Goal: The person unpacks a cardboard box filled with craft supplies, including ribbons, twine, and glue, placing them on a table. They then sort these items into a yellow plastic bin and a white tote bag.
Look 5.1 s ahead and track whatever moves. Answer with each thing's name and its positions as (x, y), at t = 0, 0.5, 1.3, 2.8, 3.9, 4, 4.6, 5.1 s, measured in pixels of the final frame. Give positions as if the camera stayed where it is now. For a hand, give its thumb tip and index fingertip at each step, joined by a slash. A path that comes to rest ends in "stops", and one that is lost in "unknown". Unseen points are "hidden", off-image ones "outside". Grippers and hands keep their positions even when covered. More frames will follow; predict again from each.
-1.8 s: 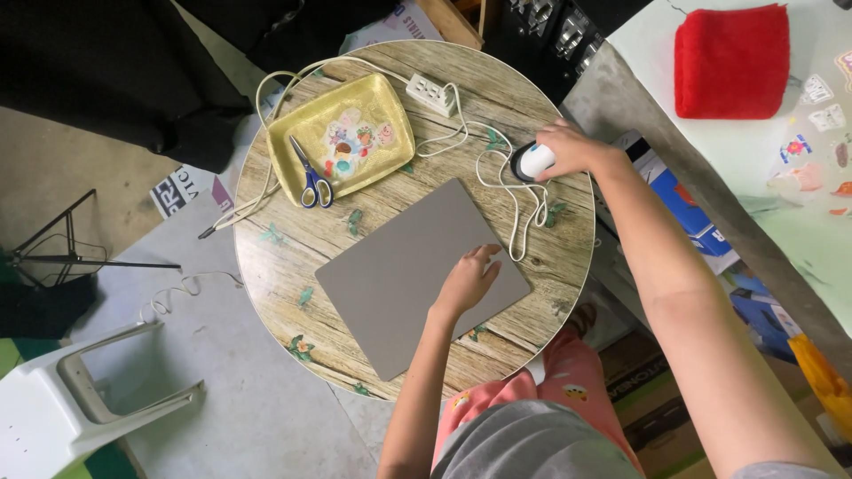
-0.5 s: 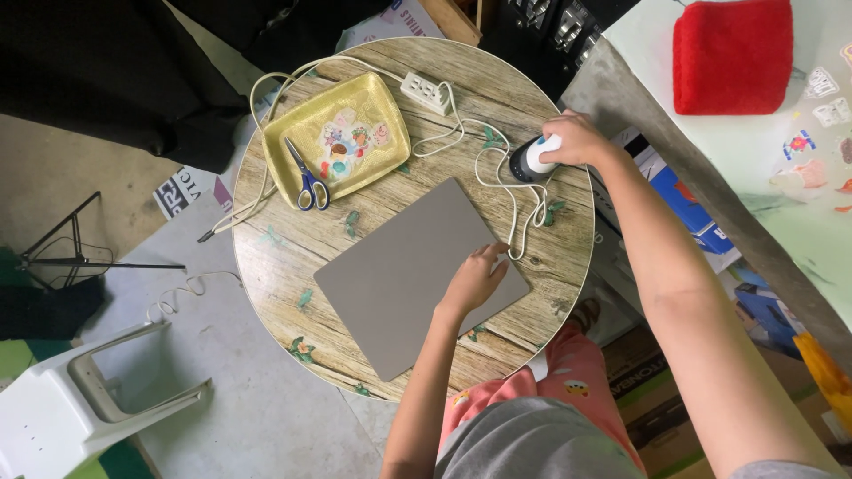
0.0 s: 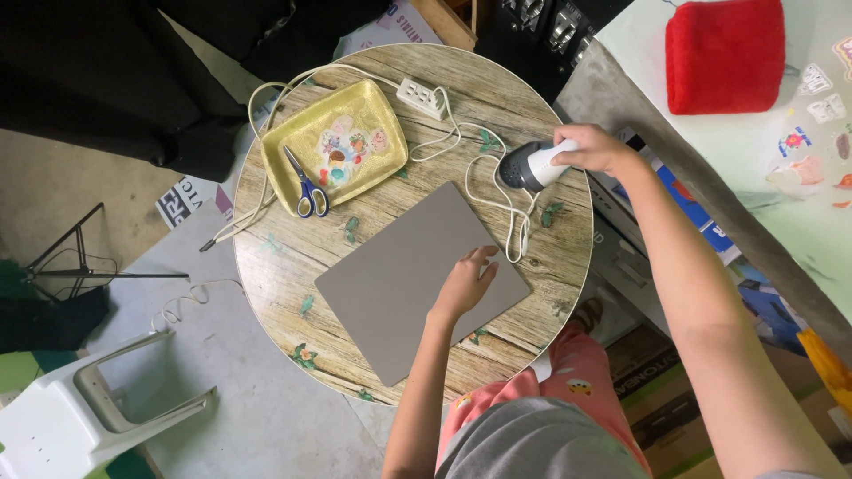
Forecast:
white and teal mini iron: (541, 165) (543, 175) (537, 176) (532, 181) (523, 171) (523, 172) (523, 169) (517, 166)
left hand: (496, 263)/(496, 250) (480, 255)/(483, 243) (487, 263)/(490, 252) stops
right hand: (553, 164)/(558, 155) (554, 181)/(556, 168) (543, 181)/(550, 169) (526, 172)/(539, 169) (504, 166)/(524, 162) (504, 166)/(525, 160) (508, 164)/(522, 159) (503, 160)/(517, 154)

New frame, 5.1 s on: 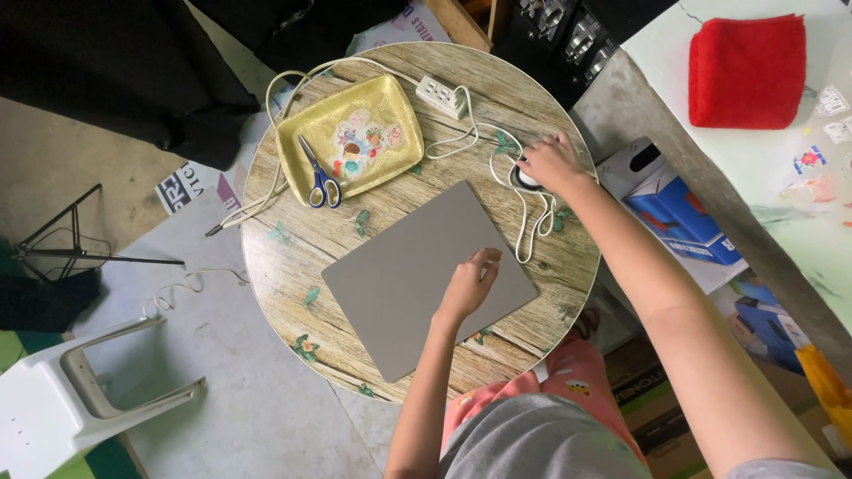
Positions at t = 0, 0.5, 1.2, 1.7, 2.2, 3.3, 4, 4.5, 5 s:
white and teal mini iron: (531, 172) (549, 169) (556, 172) (554, 173) (552, 171) (551, 172) (540, 173) (545, 170) (543, 164)
white iron power cord: (528, 214) (528, 214) (528, 214) (545, 203) (550, 194) (550, 199) (528, 208) stops
left hand: (496, 264)/(499, 255) (508, 265)/(510, 257) (535, 253)/(550, 236) (535, 251)/(529, 232) (527, 235)/(542, 209) (533, 235)/(547, 220) (509, 242)/(526, 219) (519, 244)/(533, 225) (518, 242)/(531, 221)
right hand: (518, 165)/(532, 159) (538, 152)/(550, 159) (545, 155)/(551, 155) (542, 161)/(552, 164) (545, 155)/(549, 157) (536, 158)/(543, 163) (519, 160)/(527, 158) (546, 188)/(535, 157) (540, 180)/(534, 151)

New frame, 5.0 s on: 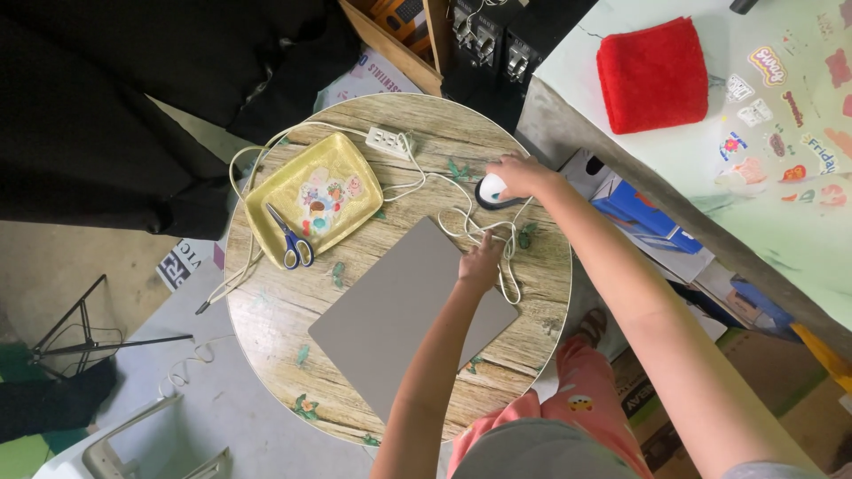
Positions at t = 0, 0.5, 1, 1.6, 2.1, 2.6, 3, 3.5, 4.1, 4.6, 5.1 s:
white and teal mini iron: (495, 188) (493, 192) (492, 191) (495, 179) (522, 220) stops
white iron power cord: (487, 232) (488, 234) (485, 227) (488, 249) stops
left hand: (492, 264)/(501, 241) (493, 265)/(504, 241) (488, 261)/(495, 234) (497, 258)/(494, 232) (555, 270)/(553, 233) (815, 349)/(847, 322) outside outside outside outside outside
right hand: (500, 202)/(489, 175) (500, 209)/(487, 182) (504, 202)/(477, 183) (517, 193)/(482, 174) (564, 268)/(571, 226) (829, 368)/outside outside outside outside outside outside

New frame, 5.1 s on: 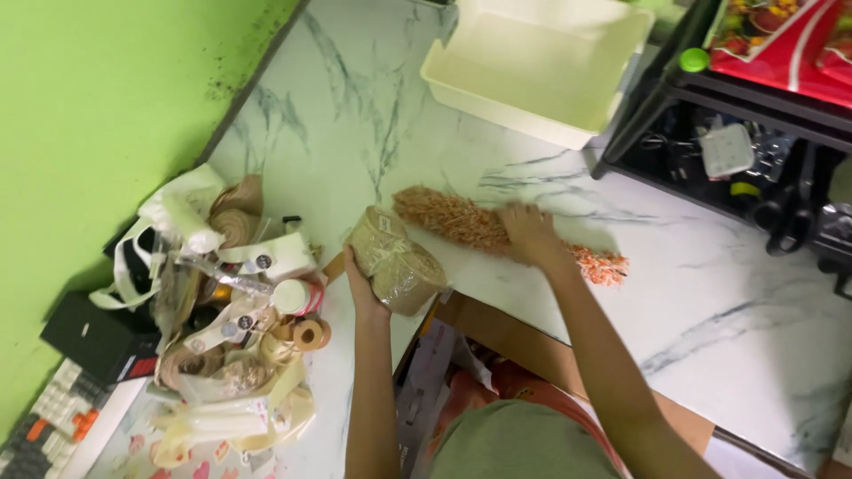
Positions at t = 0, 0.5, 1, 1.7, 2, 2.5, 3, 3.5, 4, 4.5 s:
plastic-wrapped pack of burlap rolls: (395, 261) (380, 274) (373, 274) (328, 339) (309, 397) outside (265, 465) (312, 430) (263, 438) (300, 438)
fluffy orange duster: (503, 233) (498, 242) (498, 242) (369, 283) (290, 418) (257, 432) outside (270, 361) (302, 464) (298, 450)
pale yellow plastic bin: (535, 67) (521, 90) (439, 139) (414, 126) stops
left hand: (344, 246)/(373, 232) (324, 270)/(350, 252) (318, 273)/(341, 253) (291, 348)/(284, 341) (253, 421)/(237, 419) outside/(245, 472) outside/(257, 450) (269, 445)/(275, 421) (264, 474)/(265, 457) (267, 477)/(279, 443)
right hand: (493, 253)/(498, 210) (496, 154)/(477, 136) (445, 245)/(443, 226) (445, 335)/(434, 318) (387, 417)/(361, 408) (355, 409)/(325, 398) (376, 431)/(365, 432) (345, 397)/(330, 366) (376, 404)/(355, 398) (379, 398)/(368, 390)

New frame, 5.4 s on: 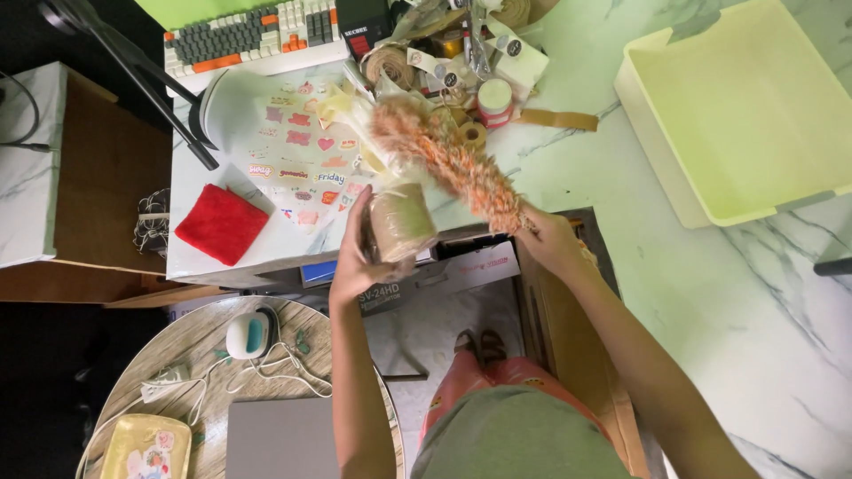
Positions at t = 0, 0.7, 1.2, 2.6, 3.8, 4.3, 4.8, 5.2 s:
plastic-wrapped pack of burlap rolls: (401, 217) (389, 196) (373, 197) (652, 194) (762, 159) (756, 164) (759, 165) (770, 175)
fluffy orange duster: (466, 173) (409, 243) (454, 191) (676, 263) (676, 263) (676, 263) (676, 263) (683, 260)
pale yellow plastic bin: (739, 113) (739, 113) (739, 113) (739, 113) (739, 113) (739, 113) (786, 130) (784, 135)
left hand: (403, 265)/(375, 192) (369, 228)/(390, 211) (354, 199)/(378, 181) (662, 194)/(634, 156) (738, 161)/(754, 115) (744, 163)/(764, 126) (739, 164)/(773, 138) (713, 175)/(736, 158)
right hand: (512, 226)/(516, 199) (481, 284)/(471, 257) (501, 253)/(498, 231) (727, 249)/(780, 218) (770, 172)/(832, 146) (774, 190)/(809, 155) (747, 179)/(827, 154) (679, 273)/(721, 249)

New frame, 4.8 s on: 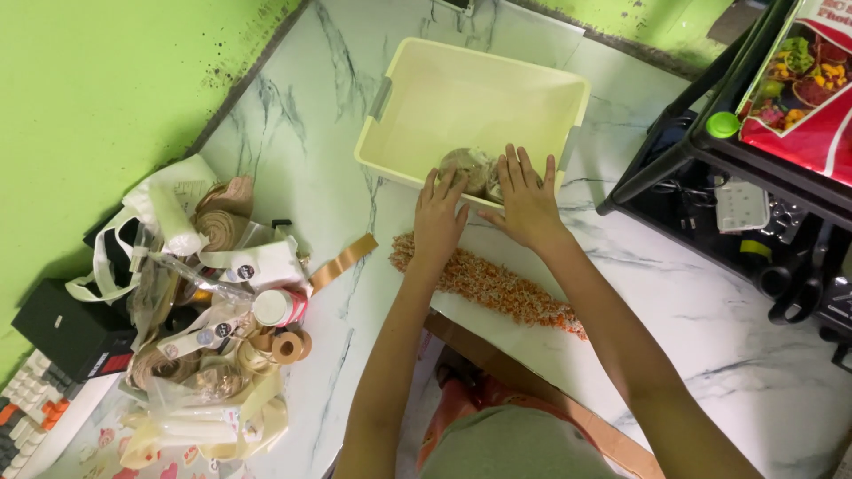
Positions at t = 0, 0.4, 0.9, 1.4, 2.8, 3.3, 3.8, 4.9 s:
fluffy orange duster: (493, 286) (505, 288) (381, 262) (285, 245) (322, 235) stops
loose burlap ribbon roll: (218, 225) (218, 225) (218, 225) (209, 229) (209, 318) (257, 386) (253, 394) (222, 414)
left hand: (465, 205)/(463, 175) (454, 241)/(454, 219) (305, 280)/(295, 263) (225, 242)/(210, 228) (211, 364)/(140, 334) (250, 446)/(181, 414) (254, 444)/(199, 413) (202, 467)/(152, 424)
right hand: (478, 212)/(503, 157) (510, 319)/(515, 273) (426, 308)/(420, 271) (312, 280)/(306, 239) (211, 278)/(206, 237) (172, 322)/(182, 314) (176, 342)/(180, 336) (207, 414)/(194, 420)

